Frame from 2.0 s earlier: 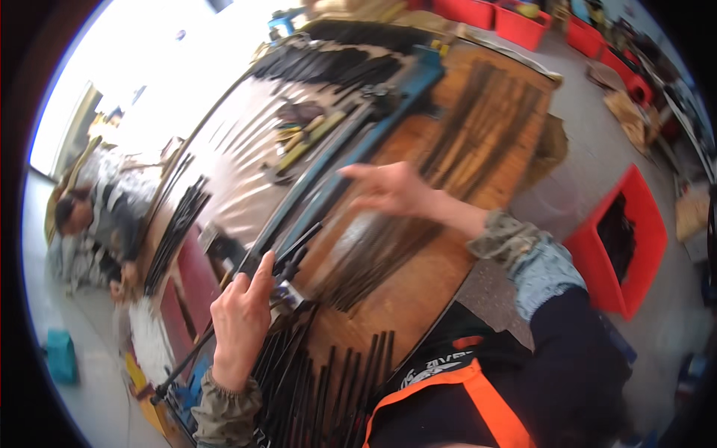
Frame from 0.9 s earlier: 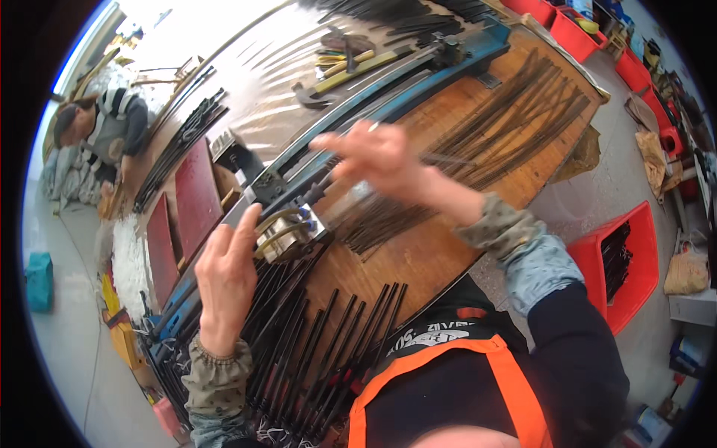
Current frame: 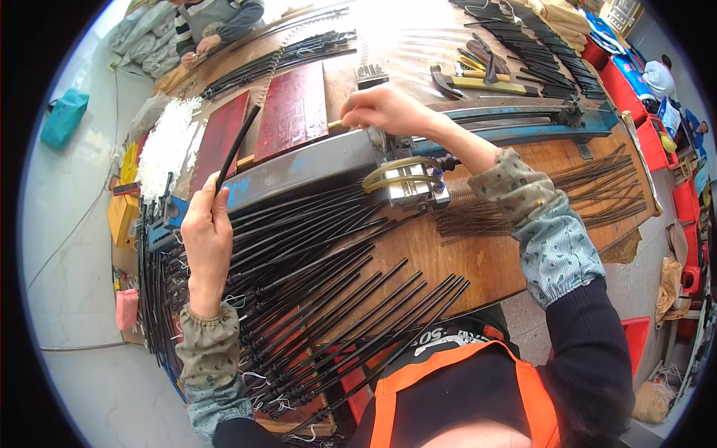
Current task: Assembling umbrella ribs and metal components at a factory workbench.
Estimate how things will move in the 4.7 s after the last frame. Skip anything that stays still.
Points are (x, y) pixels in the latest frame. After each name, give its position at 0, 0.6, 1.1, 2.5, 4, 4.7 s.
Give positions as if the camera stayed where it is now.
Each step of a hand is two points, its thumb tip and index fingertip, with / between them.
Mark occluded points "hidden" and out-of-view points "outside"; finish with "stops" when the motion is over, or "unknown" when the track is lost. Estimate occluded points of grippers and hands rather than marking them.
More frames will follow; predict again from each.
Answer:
black umbrella shaft: (205, 213) (269, 160) (274, 162) (278, 134) hidden hidden
black umbrella shaft: hidden hidden hidden hidden (367, 261) (457, 139)
long coil spring: (314, 17) (465, 104) (471, 112) hidden hidden hidden
long coil spring: hidden hidden hidden hidden (533, 196) (575, 188)
left hand: (222, 190)/(216, 174) (329, 142)/(333, 129) (364, 135)/(353, 136) (324, 126)/(319, 125) (399, 249)/(412, 227) (489, 152)/(503, 138)
right hand: (346, 120)/(344, 117) (529, 103)/(529, 101) (536, 108)/(539, 106) (445, 221)/(446, 197) (458, 237)/(453, 213) (554, 156)/(561, 137)

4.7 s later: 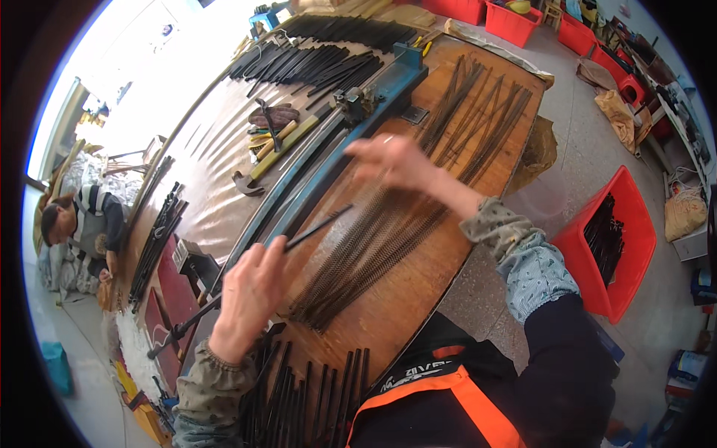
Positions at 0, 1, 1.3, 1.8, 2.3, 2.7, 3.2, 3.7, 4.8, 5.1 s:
black umbrella shaft: (237, 287) (214, 319) (157, 357) (183, 393) (188, 364) (201, 333) (203, 326) (202, 333) (150, 304) (150, 304)
long coil spring: (409, 179) (315, 243) (194, 190) (121, 257) (265, 209) (281, 190) (271, 208) hidden hidden hidden
left hand: (276, 261)/(275, 240) (210, 330)/(208, 308) (148, 356)/(143, 350) (166, 394)/(158, 388) (192, 352)/(186, 345) (211, 304)/(208, 305) (211, 301)/(210, 305) (211, 303)/(208, 308) (277, 362)/(268, 364) (291, 359)/(285, 356)
right hand: (362, 172)/(353, 148) (271, 258)/(252, 239) (253, 235)/(251, 229) (196, 308)/(194, 302) (297, 158)/(297, 156) (318, 139)/(321, 135) (316, 157)/(301, 151) (288, 270)/(275, 257) (321, 301)/(324, 294) (312, 307)/(324, 303)

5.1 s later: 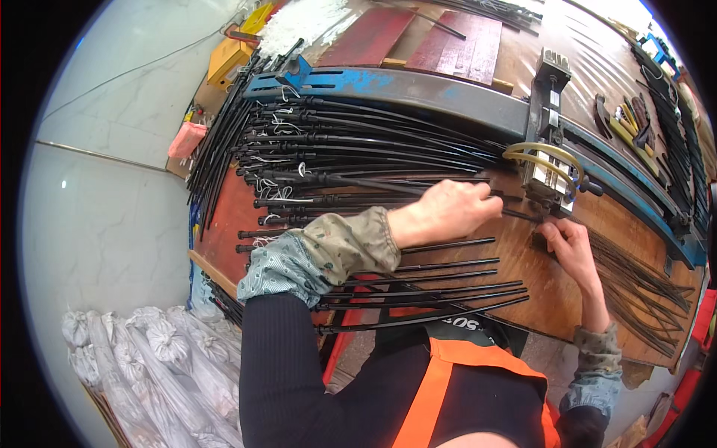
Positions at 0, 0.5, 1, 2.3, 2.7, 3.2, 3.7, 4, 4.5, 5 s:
black umbrella shaft: (398, 189) (441, 210) (513, 233) (565, 122) (554, 148) (373, 21) (341, 68) (354, 73) (430, 71) (425, 75)
long coil spring: (616, 274) (631, 279) (634, 298) (646, 241) (627, 262) (620, 46) outside (574, 120) (609, 158) (608, 156)
left hand: (486, 217)/(485, 207) (503, 237)/(508, 223) (516, 243)/(528, 230) (558, 138)/(586, 135) (541, 149)/(573, 145) (415, 16)/(412, 2) (369, 59)/(365, 45) (410, 77)/(410, 66) (515, 106)/(505, 97) (517, 113)/(515, 104)
right hand: (545, 225)/(544, 233) (561, 235)/(550, 241) (561, 255)/(569, 242) (630, 209)/(660, 196) (606, 201)/(643, 179) (566, 101)/(558, 96) (514, 96)/(514, 98) (635, 163)/(634, 162) (660, 196)/(662, 197) (660, 197)/(662, 195)

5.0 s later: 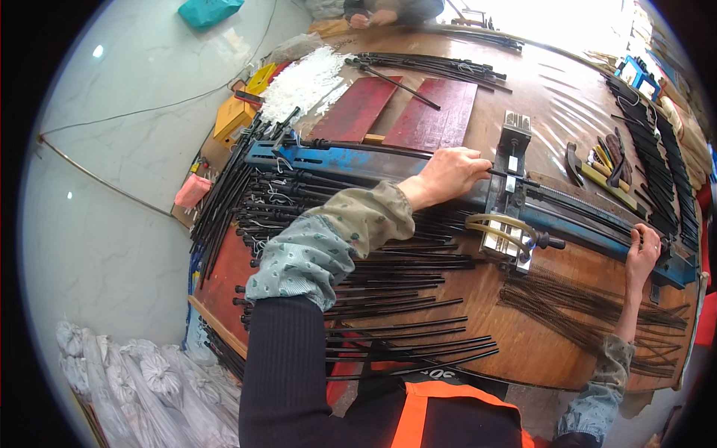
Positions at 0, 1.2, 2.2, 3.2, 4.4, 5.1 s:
black umbrella shaft: (398, 152) (380, 125) (406, 76) stops
black umbrella shaft: hidden hidden (389, 240) (412, 232) (418, 150) (315, 146)
long coil spring: hidden hidden (594, 316) (610, 308) (611, 270) (529, 54)
left hand: (484, 178)/(483, 169) (461, 152)/(460, 153) (448, 266)/(449, 259) (491, 258)/(513, 255) (509, 198)/(534, 190) (345, 136)/(345, 121)
right hand: (637, 230)/(641, 226) (515, 299)/(531, 265) (513, 286)/(514, 286) (575, 282)/(587, 264) (592, 254)/(610, 233) (502, 155)/(500, 149)

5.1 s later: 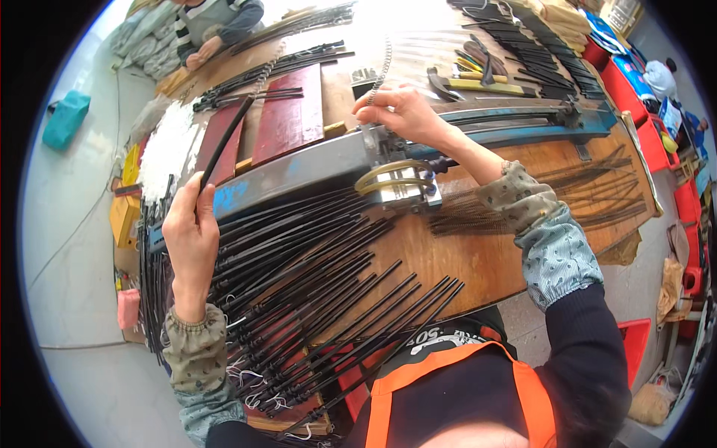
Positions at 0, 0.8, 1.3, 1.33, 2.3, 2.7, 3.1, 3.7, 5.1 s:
black umbrella shaft: (197, 207) (258, 165) (269, 167) (269, 166) (272, 165) (244, 139) (247, 95) stops
black umbrella shaft: hidden hidden hidden hidden hidden hidden (291, 273) (315, 286) (338, 232)
long coil spring: (342, 11) (460, 110) (463, 111) (464, 110) hidden hidden hidden hidden hidden
long coil spring: hidden hidden hidden hidden hidden hidden hidden (561, 202) (585, 208)
left hand: (206, 185)/(201, 172) (324, 145)/(320, 139) (346, 141)/(339, 139) (346, 141)/(340, 138) (349, 136)/(339, 135) (295, 136)/(292, 124) (336, 247)/(333, 242) (393, 255)/(386, 238) (435, 229)/(427, 219)
right hand: (357, 116)/(353, 112) (523, 103)/(523, 101) (527, 105)/(530, 103) (527, 105)/(530, 103) (455, 164)/(451, 155) (449, 235)/(440, 228) (448, 216)/(448, 218) (447, 223)/(444, 223) (483, 223)/(480, 207)

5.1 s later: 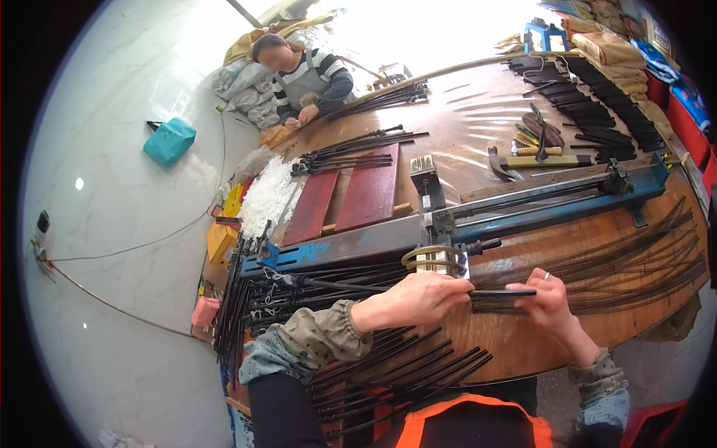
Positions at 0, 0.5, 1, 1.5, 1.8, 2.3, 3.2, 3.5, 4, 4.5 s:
black umbrella shaft: (387, 291) (394, 296) (410, 231) (406, 228) (384, 231) (299, 224) (281, 262) (343, 227) (345, 228) (353, 226)
long coil spring: (616, 286) (624, 286) (594, 252) (602, 256) (598, 254) (507, 166) (435, 194) (520, 188) (523, 189) hidden
left hand: (464, 301)/(462, 292) (470, 303)/(470, 294) (458, 240)/(475, 221) (463, 239)/(485, 219) (442, 242)/(462, 225) (336, 200)/(334, 188) (307, 245)/(305, 235) (404, 218)/(402, 211) (419, 217)/(411, 216) (413, 214)/(406, 217)
right hand: (515, 300)/(511, 285) (533, 298)/(533, 280) (565, 250)/(573, 224) (547, 235)/(554, 206) (532, 242)/(535, 218) (528, 213)/(525, 206) (479, 190)/(478, 190) (575, 179)/(575, 177) (579, 178)/(582, 176) (532, 244)/(529, 230)

